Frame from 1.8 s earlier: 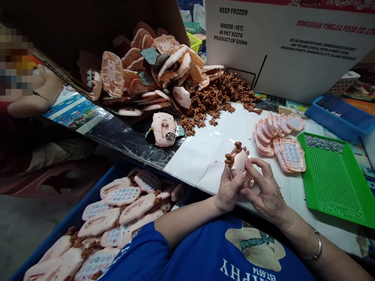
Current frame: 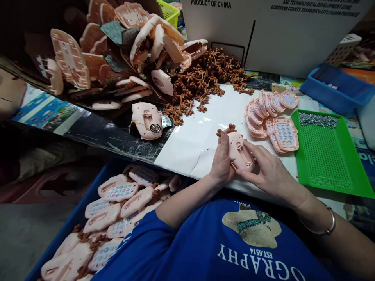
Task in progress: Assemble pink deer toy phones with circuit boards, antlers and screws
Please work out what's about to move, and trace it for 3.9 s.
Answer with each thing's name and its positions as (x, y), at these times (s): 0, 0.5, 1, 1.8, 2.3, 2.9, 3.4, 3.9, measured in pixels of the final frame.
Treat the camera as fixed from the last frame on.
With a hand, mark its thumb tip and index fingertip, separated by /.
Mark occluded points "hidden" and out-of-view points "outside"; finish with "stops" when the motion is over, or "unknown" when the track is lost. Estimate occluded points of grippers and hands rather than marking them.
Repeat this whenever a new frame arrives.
pink deer toy phone with antlers: (239, 151) (237, 152) (236, 154) (249, 161) (255, 155) (250, 145) (243, 150) (252, 149)
left hand: (224, 130)/(233, 130) (215, 133)/(229, 130) (216, 133)/(229, 131) (249, 159)/(253, 142) (250, 161)/(250, 153) (241, 135)/(248, 135) (236, 126)/(236, 134) (238, 131)/(240, 132)
right hand: (237, 169)/(240, 141) (237, 170)/(237, 139) (235, 177)/(235, 138) (249, 156)/(243, 146) (258, 154)/(258, 144) (256, 153)/(248, 153) (248, 171)/(251, 153) (263, 164)/(264, 148)

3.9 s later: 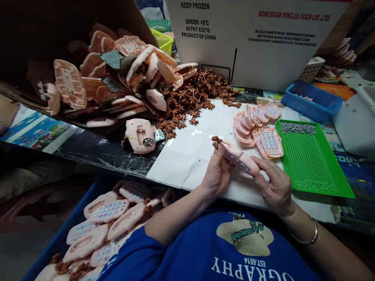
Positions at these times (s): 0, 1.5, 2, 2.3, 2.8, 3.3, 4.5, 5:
pink deer toy phone with antlers: (239, 158) (239, 182) (238, 191) (233, 197) (235, 208) (231, 208) (237, 193) (239, 187)
grey electric screwdriver: (332, 163) (332, 163) (332, 163) (332, 163) (332, 163) (332, 163) (332, 163) outside
left hand: (225, 142)/(229, 143) (245, 170)/(238, 167) (250, 196)/(235, 185) (235, 183)/(235, 175) (241, 182)/(247, 179) (242, 185)/(252, 189) (243, 198)/(247, 196) (232, 179)/(237, 174)
right hand: (251, 172)/(250, 157) (244, 162)/(242, 158) (242, 175)/(243, 184) (241, 173)/(235, 170) (245, 203)/(241, 181) (244, 194)/(240, 187) (242, 188)/(239, 187) unknown

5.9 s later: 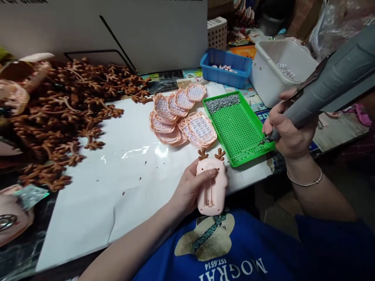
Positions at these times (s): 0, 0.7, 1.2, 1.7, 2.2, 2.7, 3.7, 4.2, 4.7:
grey electric screwdriver: (331, 86) (337, 87) (313, 118) (293, 121) (294, 110) (310, 97) hidden hidden (311, 111)
left hand: (219, 170)/(218, 165) (218, 167)/(214, 163) (217, 166)/(213, 159) (217, 166)/(214, 157) (217, 166)/(213, 159) (215, 171)/(210, 160) (218, 172)/(213, 162) (217, 173)/(215, 164) (216, 180)/(215, 170)
right hand: (271, 113)/(280, 96) (276, 113)/(287, 102) (290, 126)/(294, 92) (233, 152)/(239, 112) (214, 157)/(222, 144) (244, 135)/(255, 114) unknown

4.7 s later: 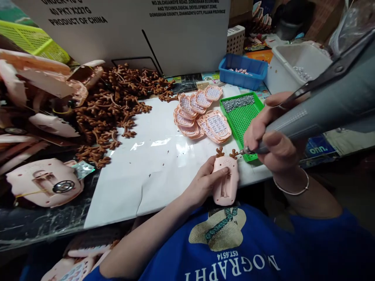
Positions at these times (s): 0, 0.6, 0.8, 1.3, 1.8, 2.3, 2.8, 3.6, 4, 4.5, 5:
pink deer toy phone with antlers: (226, 180) (218, 170) (214, 160) (210, 160) (211, 159) (212, 158) (214, 164) (211, 165) (211, 161) stops
grey electric screwdriver: (325, 105) (323, 102) (325, 104) (297, 137) (288, 141) (289, 149) (308, 167) (322, 111) (325, 98) (322, 104) (271, 148)
left hand: (230, 169)/(228, 162) (222, 174)/(223, 161) (220, 170)/(218, 153) (218, 165)/(214, 151) (218, 164)/(214, 150) (215, 162)/(215, 148) (216, 167)/(220, 157) (218, 170)/(214, 159) (217, 165)/(214, 154) (214, 161)/(214, 153) (214, 161)/(217, 153)
right hand: (255, 136)/(260, 105) (262, 129)/(271, 113) (261, 130)/(271, 116) (253, 153)/(261, 120) (241, 157)/(246, 126) (278, 174)/(290, 128) unknown

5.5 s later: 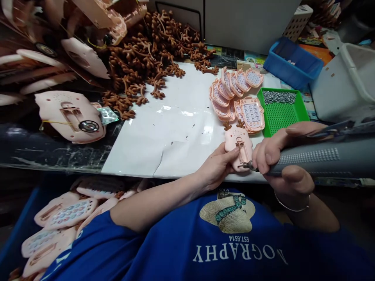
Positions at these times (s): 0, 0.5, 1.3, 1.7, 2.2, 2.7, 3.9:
pink deer toy phone with antlers: (239, 148) (238, 148) (238, 148) (237, 148) (239, 152) (220, 158) (227, 168)
grey electric screwdriver: (331, 155) (323, 161) (323, 166) (317, 165) (346, 148) (355, 135) (355, 135)
left hand: (242, 148)/(243, 143) (242, 147)/(243, 143) (243, 147)/(242, 144) (243, 147)/(243, 145) (245, 150)/(243, 149) (218, 162)/(218, 152) (216, 167)/(221, 155)
right hand: (282, 173)/(294, 132) (292, 181)/(308, 137) (295, 188)/(307, 148) (266, 187)/(281, 153) (315, 176)/(315, 134) (247, 172)/(248, 159) (232, 162)/(231, 160)

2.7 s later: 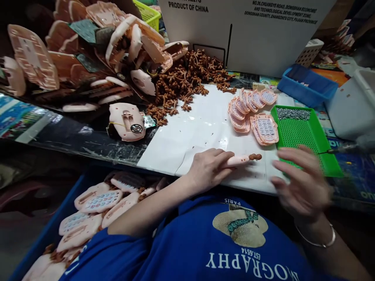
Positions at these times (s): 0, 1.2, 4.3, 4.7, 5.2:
pink deer toy phone with antlers: (236, 162) (242, 170) outside stops
right hand: (260, 177)/(261, 163) (246, 167)/(245, 165) (251, 154)/(246, 150) (242, 168)/(237, 165) (242, 168)/(237, 167)

